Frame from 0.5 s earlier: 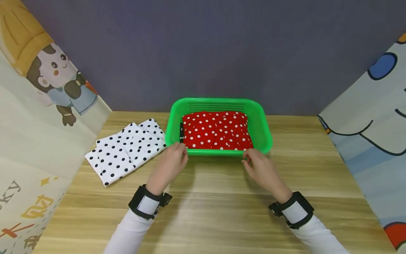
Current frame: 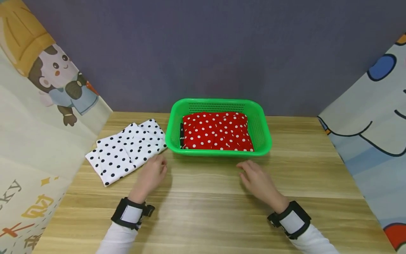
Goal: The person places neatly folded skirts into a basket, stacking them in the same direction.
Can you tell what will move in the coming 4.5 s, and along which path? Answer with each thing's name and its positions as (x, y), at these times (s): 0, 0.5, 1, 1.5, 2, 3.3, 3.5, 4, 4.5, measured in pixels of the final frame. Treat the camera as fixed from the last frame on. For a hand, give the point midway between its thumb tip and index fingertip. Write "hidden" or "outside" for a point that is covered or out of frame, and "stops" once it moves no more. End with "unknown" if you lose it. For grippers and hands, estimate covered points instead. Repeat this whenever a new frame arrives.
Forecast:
white skirt with black polka dots: (126, 151) (126, 151) (126, 150) (128, 154) (132, 167) (153, 191) (158, 192) (179, 194) (193, 193)
left hand: (166, 167) (143, 156) (131, 155) (131, 163) (131, 178) (150, 205) (156, 206) (175, 205) (188, 206)
right hand: (240, 172) (236, 174) (234, 177) (233, 177) (230, 177) (217, 188) (214, 192) (209, 195) (222, 194)

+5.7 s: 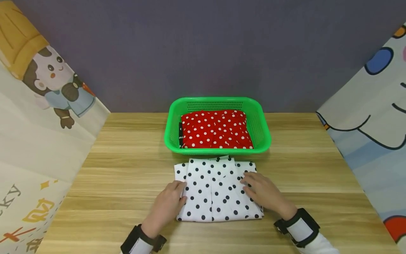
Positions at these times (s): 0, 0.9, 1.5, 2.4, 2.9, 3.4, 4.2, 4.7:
white skirt with black polka dots: (218, 190) (218, 190) (217, 190) (219, 194) (219, 179) (220, 164) (220, 143) (219, 133)
left hand: (187, 192) (185, 188) (186, 187) (186, 192) (187, 178) (188, 162) (188, 140) (190, 127)
right hand: (244, 187) (254, 183) (250, 183) (254, 191) (257, 179) (257, 164) (254, 138) (253, 126)

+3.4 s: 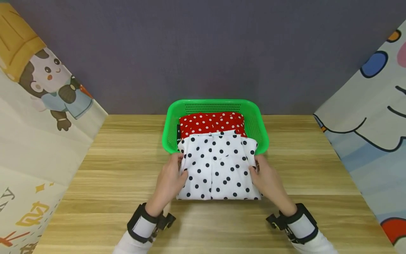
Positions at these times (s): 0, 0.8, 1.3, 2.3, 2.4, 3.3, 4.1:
white skirt with black polka dots: (218, 166) (217, 145) (217, 135) (215, 122) (215, 123) (216, 128) (215, 130)
left hand: (185, 164) (186, 142) (187, 128) (187, 115) (187, 116) (189, 116) (189, 127)
right hand: (255, 166) (252, 140) (251, 128) (246, 116) (245, 117) (243, 122) (243, 131)

